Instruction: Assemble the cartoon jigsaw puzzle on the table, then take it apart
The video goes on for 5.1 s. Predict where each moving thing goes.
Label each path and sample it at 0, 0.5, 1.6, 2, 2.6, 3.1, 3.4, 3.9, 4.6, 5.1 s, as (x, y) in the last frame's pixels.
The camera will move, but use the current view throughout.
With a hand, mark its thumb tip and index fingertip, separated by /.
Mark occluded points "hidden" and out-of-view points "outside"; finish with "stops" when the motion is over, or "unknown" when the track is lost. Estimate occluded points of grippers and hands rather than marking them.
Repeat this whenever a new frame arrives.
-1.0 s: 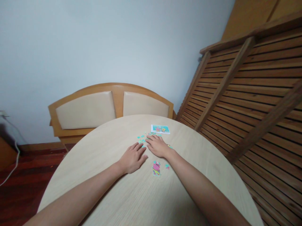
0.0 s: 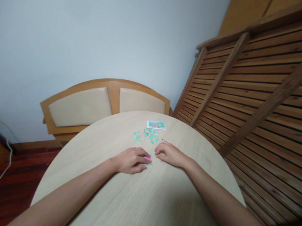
right hand: (156, 156)/(155, 157) (154, 159)/(152, 153) (154, 157)/(151, 151) (153, 156)/(151, 150) (153, 157)/(151, 151) (162, 159)/(161, 157) (162, 163)/(160, 159) (161, 161)/(160, 158) (154, 140)/(151, 139) (145, 132)/(142, 131)

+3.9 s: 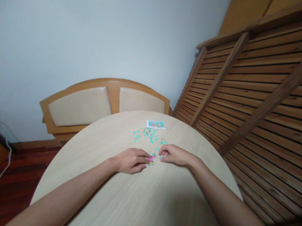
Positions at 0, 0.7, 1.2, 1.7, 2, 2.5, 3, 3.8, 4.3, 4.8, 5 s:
partly assembled pink puzzle section: (151, 159) (152, 161) (152, 161) (152, 161) (152, 161) (152, 161) (153, 163) stops
teal puzzle piece: hidden hidden hidden hidden hidden hidden hidden (154, 153) (152, 154) (148, 157) (148, 158)
left hand: (145, 167)/(154, 165) (145, 171)/(153, 166) (145, 172)/(153, 166) (145, 172)/(153, 166) (145, 171)/(153, 166) (145, 171)/(153, 166) (145, 170)/(155, 169) (145, 177)/(155, 172) (143, 160)/(147, 161) stops
right hand: (161, 161)/(159, 157) (153, 140)/(151, 139) (145, 132)/(142, 131) (150, 138)/(143, 133) (153, 137)/(147, 130) (148, 143)/(143, 134) (155, 152)/(150, 146) (154, 154)/(155, 152) (153, 154)/(151, 155) (151, 156)/(146, 158) (150, 156)/(146, 158)

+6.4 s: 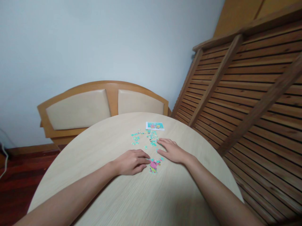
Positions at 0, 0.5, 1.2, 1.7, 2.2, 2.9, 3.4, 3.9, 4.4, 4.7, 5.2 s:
partly assembled pink puzzle section: (154, 166) (153, 166) (153, 166) (153, 166) (151, 166) (148, 166) (145, 164) (146, 160) (146, 161) (147, 160) (149, 161)
left hand: (145, 166)/(152, 165) (145, 165)/(152, 165) (145, 160)/(150, 156) (141, 150)/(141, 144) (144, 141)/(142, 136) (141, 157)/(148, 154) (140, 171)/(147, 169) (141, 169)/(148, 165) (142, 173)/(150, 167) stops
right hand: (158, 151)/(156, 143) (155, 164)/(153, 143) unknown

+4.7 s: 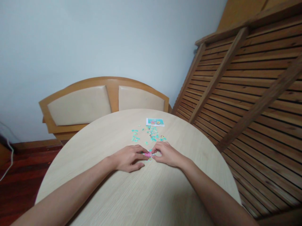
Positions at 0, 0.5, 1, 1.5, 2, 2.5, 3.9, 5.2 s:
partly assembled pink puzzle section: (148, 154) (149, 155) (150, 155) (150, 156) (152, 156) (156, 159) stops
left hand: (143, 166)/(151, 161) (144, 166)/(151, 160) (144, 166)/(152, 160) (142, 161)/(150, 158) (143, 164)/(153, 160) (146, 169)/(156, 165) stops
right hand: (153, 157)/(153, 154) (150, 156)/(152, 156) (163, 154)/(161, 152) (163, 156)/(162, 154) (158, 152)/(157, 152) (156, 148)/(154, 150) (158, 149)/(154, 150) (155, 149)/(152, 151)

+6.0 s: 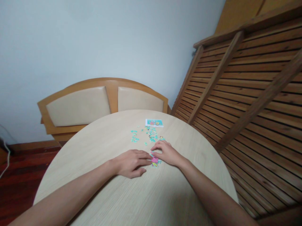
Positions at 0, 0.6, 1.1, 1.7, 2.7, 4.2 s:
right hand: (152, 153)/(151, 152) (153, 151)/(152, 150) (152, 152)/(152, 151) (153, 156)/(153, 156) (161, 145)/(159, 138) (153, 135)/(149, 131)

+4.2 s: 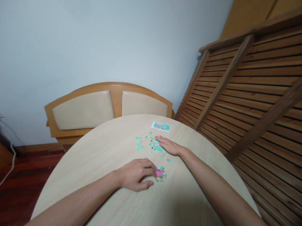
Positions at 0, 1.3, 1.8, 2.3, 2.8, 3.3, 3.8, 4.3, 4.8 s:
partly assembled pink puzzle section: (159, 174) (160, 175) (160, 175) (159, 174) (158, 169) (158, 169) (158, 169) (156, 168) (155, 167)
teal and yellow puzzle piece: hidden hidden (176, 155) (176, 155) (176, 155) (173, 156) (173, 157) (169, 160) (170, 159)
left hand: (152, 186)/(159, 179) (152, 185)/(160, 180) (152, 185)/(160, 180) (152, 184)/(160, 180) (150, 180)/(157, 176) (150, 180)/(157, 175) (149, 182)/(158, 175) (148, 179)/(155, 175) (142, 160)/(145, 157)
right hand: (159, 143)/(154, 138) (169, 149)/(167, 146) (172, 147)/(170, 143) (174, 147)/(173, 146) (179, 153)/(178, 154) (174, 155)/(171, 156) (172, 157)/(171, 157) (170, 163)/(167, 160) (171, 161)/(169, 159)

